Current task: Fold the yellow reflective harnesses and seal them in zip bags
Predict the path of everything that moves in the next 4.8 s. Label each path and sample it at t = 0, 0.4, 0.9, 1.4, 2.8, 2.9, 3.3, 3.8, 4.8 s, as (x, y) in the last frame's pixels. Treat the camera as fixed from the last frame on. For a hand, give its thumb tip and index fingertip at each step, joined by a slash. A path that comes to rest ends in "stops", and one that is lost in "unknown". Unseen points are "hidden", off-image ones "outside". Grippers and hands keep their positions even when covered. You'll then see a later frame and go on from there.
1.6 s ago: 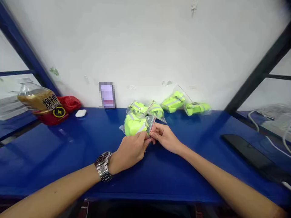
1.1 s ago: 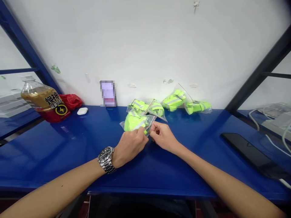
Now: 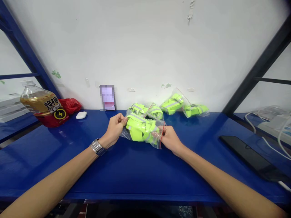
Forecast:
yellow reflective harness: (141, 130) (151, 124) (156, 127) (170, 128) (153, 127) (152, 127) (159, 127) (165, 131) (151, 143)
clear zip bag: (143, 130) (135, 121) (127, 123) (115, 122) (107, 124) stops
left hand: (129, 117)/(123, 123) (118, 112)/(116, 116) (110, 115)/(109, 119) (106, 113)/(103, 111) (144, 134)/(142, 125) (144, 134)/(142, 126) (139, 129)/(137, 120) (125, 121)/(129, 114) (168, 95)/(169, 112)
right hand: (152, 135)/(152, 137) (166, 126)/(164, 124) (176, 128)/(173, 129) (185, 115)/(181, 107) (171, 127)/(163, 129) (164, 130)/(160, 131) (170, 120)/(170, 121) (178, 111)/(179, 112) (169, 121)/(152, 119)

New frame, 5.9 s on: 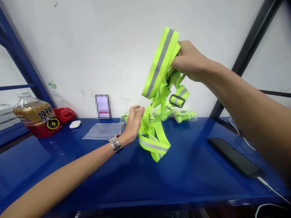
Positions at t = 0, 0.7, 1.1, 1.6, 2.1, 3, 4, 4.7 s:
yellow reflective harness: (161, 94) (150, 112) (148, 124) (147, 124) (145, 126) (146, 127) stops
left hand: (143, 109)/(143, 107) (138, 103)/(138, 96) (139, 103)/(145, 88) (150, 148)/(151, 134) (145, 155)/(146, 139) (146, 154)/(146, 139) (140, 146)/(140, 130) (143, 152)/(144, 134)
right hand: (165, 63)/(167, 66) (165, 124)/(166, 119) (150, 144)/(150, 134) (153, 147)/(151, 137) (152, 152)/(148, 141) (152, 150)/(149, 144) (161, 141)/(161, 127) (159, 147)/(156, 133)

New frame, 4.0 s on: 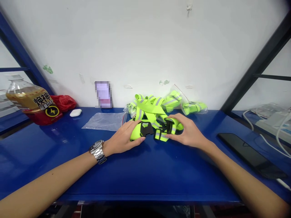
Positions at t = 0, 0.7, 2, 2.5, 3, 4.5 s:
yellow reflective harness: (153, 117) (152, 118) (150, 118) (152, 118) (152, 106) (158, 113)
left hand: (143, 139)/(143, 121) (145, 145)/(147, 126) (134, 119)/(132, 118) (152, 123)/(152, 132) (154, 87)/(151, 86) (149, 117)/(150, 115)
right hand: (165, 134)/(167, 119) (164, 141)/(160, 126) (160, 140)/(158, 123) (161, 132)/(163, 115) (163, 117)/(154, 114) (165, 113)/(170, 110)

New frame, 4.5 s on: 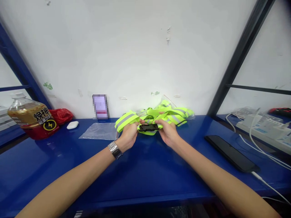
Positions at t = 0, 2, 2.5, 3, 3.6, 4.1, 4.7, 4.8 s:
yellow reflective harness: (150, 121) (146, 132) (147, 133) (147, 129) (146, 131) stops
left hand: (142, 125)/(143, 123) (156, 159)/(156, 149) (151, 168)/(152, 167) (153, 154)/(160, 141) (146, 151)/(151, 146) (148, 160)/(150, 144) (138, 148)/(142, 148) (137, 148)/(142, 149)
right hand: (156, 121)/(160, 118) (142, 145)/(141, 137) (145, 145)/(141, 141) (146, 150)/(142, 140) (147, 153)/(145, 138) (149, 158)/(146, 144) (148, 151)/(146, 144) (148, 151)/(145, 145)

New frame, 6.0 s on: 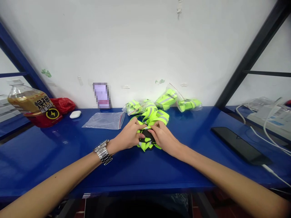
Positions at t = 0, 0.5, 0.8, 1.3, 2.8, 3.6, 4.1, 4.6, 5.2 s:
yellow reflective harness: (149, 127) (148, 127) (148, 126) (149, 124) (150, 129) (149, 125) (148, 128) (149, 142) (144, 133)
left hand: (142, 134)/(148, 130) (143, 149)/(149, 132) (144, 148)/(149, 133) (144, 139)/(146, 132) (145, 129)/(147, 121) (144, 118)/(141, 121) (146, 141)/(147, 130) (150, 145)/(142, 146) (145, 129)/(143, 125)
right hand: (150, 130)/(150, 132) (152, 132)/(151, 135) (150, 146)/(147, 134) (151, 142)/(148, 132) (150, 129)/(160, 130) (146, 136)/(147, 129) (150, 139)/(147, 130) (154, 143)/(150, 137) (148, 127)/(150, 123)

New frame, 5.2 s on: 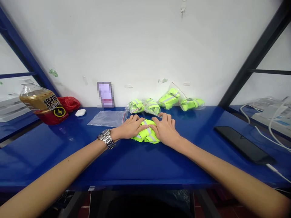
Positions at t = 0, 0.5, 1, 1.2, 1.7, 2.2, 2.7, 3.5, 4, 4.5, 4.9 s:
yellow reflective harness: (147, 131) (147, 131) (149, 131) (147, 130) (150, 130) (149, 131) (153, 122) (163, 123) (162, 124) (178, 111) (165, 113)
left hand: (148, 127)/(145, 124) (147, 124)/(148, 125) (153, 143)/(150, 127) (153, 138)/(148, 127) (150, 141)/(150, 124) (149, 142)/(148, 126) (150, 131)/(152, 109) (150, 105)/(159, 92) (152, 107)/(152, 95) (178, 136)/(171, 120) (157, 113)/(155, 117)
right hand: (151, 125)/(152, 122) (148, 131)/(149, 126) (148, 143)/(148, 124) (149, 142)/(148, 124) (148, 145)/(149, 123) (150, 143)/(149, 125) (153, 133)/(153, 115) (153, 127)/(158, 106) (155, 123)/(159, 111) unknown

